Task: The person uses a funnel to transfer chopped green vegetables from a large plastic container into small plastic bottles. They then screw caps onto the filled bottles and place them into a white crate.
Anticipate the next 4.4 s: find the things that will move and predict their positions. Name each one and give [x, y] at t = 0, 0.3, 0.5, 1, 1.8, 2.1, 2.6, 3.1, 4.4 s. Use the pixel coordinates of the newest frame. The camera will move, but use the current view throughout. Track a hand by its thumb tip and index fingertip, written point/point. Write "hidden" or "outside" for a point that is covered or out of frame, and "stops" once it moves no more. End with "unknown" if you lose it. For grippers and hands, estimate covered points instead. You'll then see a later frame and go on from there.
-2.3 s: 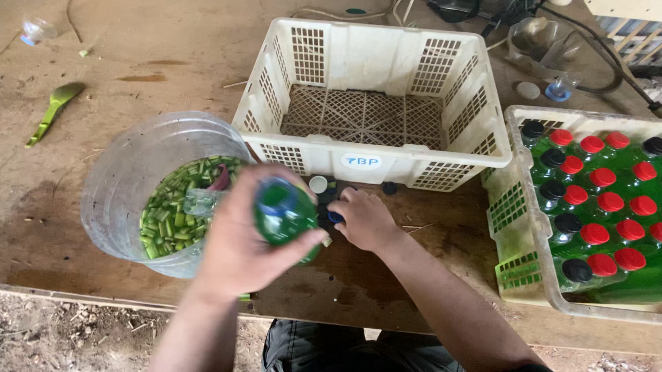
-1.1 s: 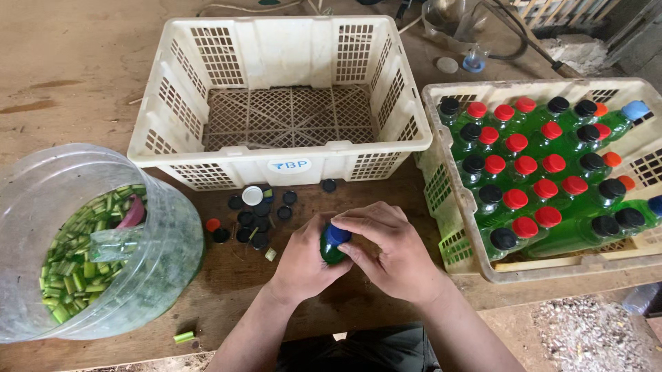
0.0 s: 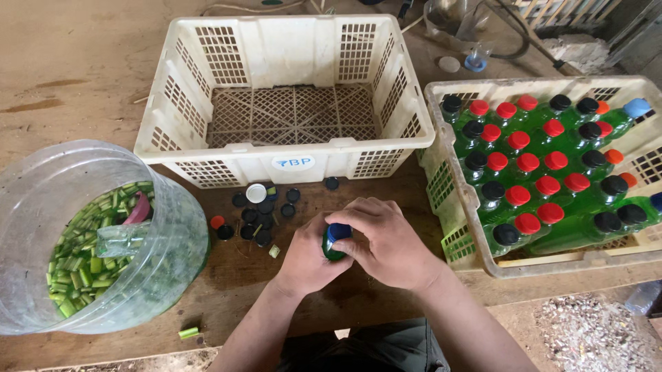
plastic bottle full of green liquid: [334, 245] [330, 245] [328, 244] [319, 247] [345, 256] [399, 259] outside outside [613, 131]
dark blue bottle cap: [338, 231] [332, 234] [331, 233] [325, 240] [356, 251] [459, 245] outside outside [634, 112]
left hand: [351, 253]/[344, 224] [348, 248]/[337, 223] [349, 252]/[336, 226] [339, 259]/[333, 231] [359, 255]/[352, 231] [411, 293]/[396, 228] [525, 218]/[544, 159] [539, 141]/[548, 96] [319, 113]/[302, 81]
right hand: [335, 249]/[331, 222] [315, 243]/[340, 229] [309, 238]/[344, 235] [312, 253]/[332, 232] [335, 263]/[368, 254] [434, 261]/[461, 251] outside outside [511, 70]/[536, 32]

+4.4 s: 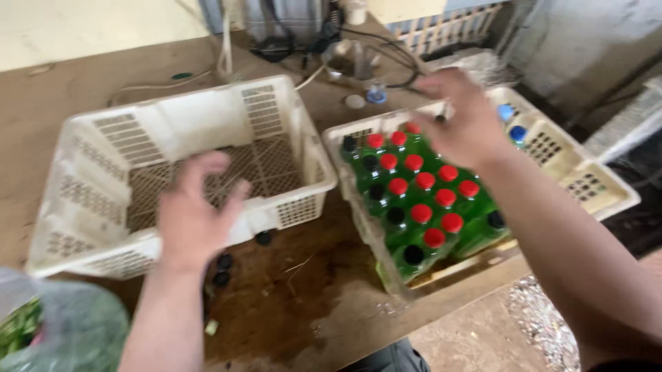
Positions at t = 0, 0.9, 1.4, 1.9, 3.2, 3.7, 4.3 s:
clear plastic bottle with orange neck ring: hidden hidden [267, 184] [254, 157] outside outside outside
maroon plastic funnel: [37, 337] [37, 337] [37, 337] [37, 337] [111, 297] [83, 285] outside
left hand: [243, 185]/[220, 159] [216, 208]/[211, 226] [218, 206]/[215, 216] [227, 202]/[217, 195] outside outside outside
right hand: [413, 117]/[424, 84] [289, 197]/[300, 193] [269, 187]/[273, 182] [257, 178]/[256, 148] [116, 295]/[121, 293] [56, 266]/[75, 277] outside

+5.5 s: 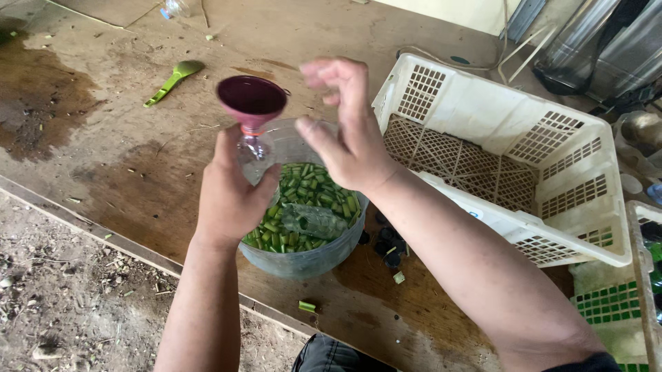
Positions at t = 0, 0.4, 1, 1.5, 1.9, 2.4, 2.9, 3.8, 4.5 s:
clear plastic bottle with orange neck ring: [255, 163] [251, 165] [254, 160] [254, 160] [247, 164] [251, 164] [266, 176] [268, 177] [271, 180]
maroon plastic funnel: [251, 101] [246, 103] [260, 104] [256, 100] [216, 101] [225, 105] [265, 124] [278, 134] [280, 137]
clear plastic scoop cup: [313, 220] [304, 222] [304, 210] [303, 212] [304, 198] [329, 177] [341, 112] [307, 102] [298, 100]
left hand: [275, 164]/[249, 124] [269, 163]/[239, 121] [270, 162]/[241, 118] [271, 162]/[243, 120] [265, 158]/[236, 126] [268, 162]/[233, 127] [278, 180]/[258, 124] [279, 189]/[270, 129] [281, 192]/[273, 127]
right hand: [295, 119]/[313, 77] [334, 241]/[297, 205] [320, 223]/[315, 197] [320, 230]/[294, 198] [329, 217]/[299, 194] [339, 204]/[311, 157] [337, 153]/[334, 87] [327, 132]/[303, 57] [312, 130]/[294, 50]

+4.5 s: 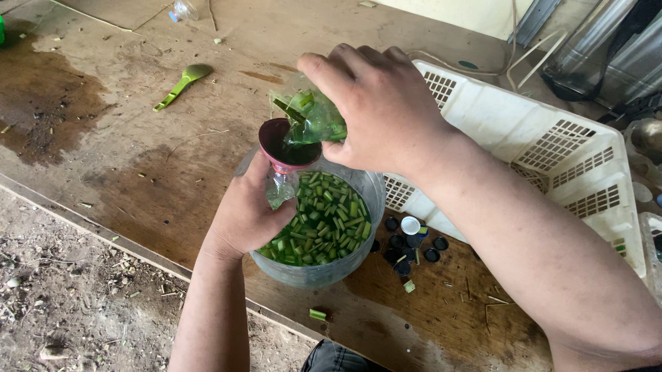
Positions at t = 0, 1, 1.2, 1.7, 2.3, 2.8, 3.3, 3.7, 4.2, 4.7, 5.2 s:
maroon plastic funnel: [290, 146] [271, 136] [269, 135] [257, 130] [264, 131] [267, 133] [253, 131] [257, 130] [262, 133] [264, 138] [279, 144]
clear plastic scoop cup: [312, 114] [327, 171] [326, 166] [321, 165] [324, 166] [325, 169] [324, 167] [325, 167] [332, 164] [348, 146] [328, 105]
left hand: [290, 200]/[283, 137] [305, 190]/[284, 140] [299, 186]/[282, 141] [290, 182]/[276, 145] [296, 184]/[282, 144] [299, 186]/[282, 140] [294, 182]/[275, 139] [295, 184]/[279, 142] [297, 187]/[280, 144] [296, 190]/[281, 146] [302, 195]/[293, 152]
right hand: [322, 140]/[307, 63] [320, 197]/[334, 142] [319, 195]/[336, 142] [318, 195]/[335, 142] [318, 195]/[335, 141] [319, 197]/[336, 143] [318, 198]/[335, 142] [318, 198]/[335, 144] [317, 190]/[340, 137] [322, 165]/[357, 117] [322, 128]/[336, 68]

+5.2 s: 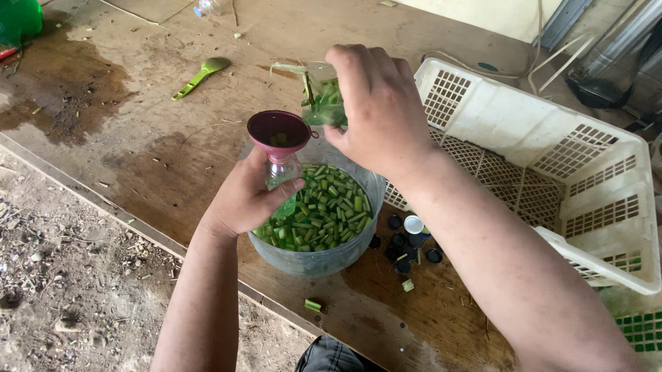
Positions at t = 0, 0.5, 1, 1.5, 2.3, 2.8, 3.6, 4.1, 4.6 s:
maroon plastic funnel: [279, 133] [282, 135] [282, 136] [273, 133] [268, 132] [266, 126] [266, 126] [274, 133] [276, 138]
clear plastic scoop cup: [326, 96] [312, 96] [304, 95] [348, 116] [322, 169] stops
left hand: [299, 185]/[292, 143] [300, 187]/[293, 140] [301, 187]/[293, 136] [298, 184]/[289, 144] [294, 181]/[284, 142] [294, 177]/[281, 140] [296, 179]/[284, 139] [298, 185]/[285, 137] [298, 186]/[281, 133]
right hand: [322, 120]/[332, 59] [323, 122]/[316, 57] [315, 117]/[306, 50] [332, 144]/[357, 91] [318, 195]/[334, 142] stops

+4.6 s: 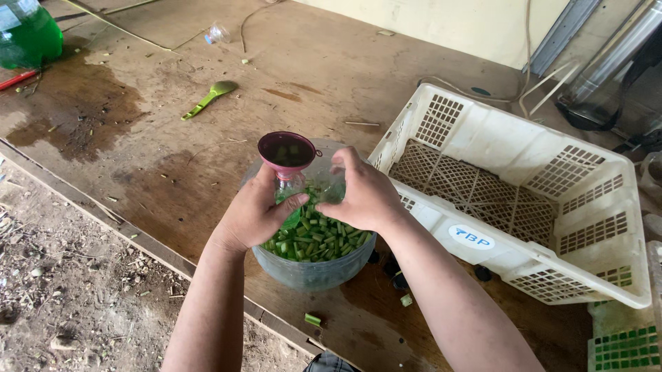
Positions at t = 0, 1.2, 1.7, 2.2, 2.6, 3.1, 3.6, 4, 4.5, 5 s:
clear plastic scoop cup: [329, 183] [331, 125] [322, 120] [323, 120] [343, 161] [332, 173] stops
right hand: [321, 207]/[340, 159] [334, 145]/[323, 97] [330, 126]/[312, 90] [320, 145]/[317, 78] [327, 179]/[352, 128] [323, 197]/[340, 147] stops

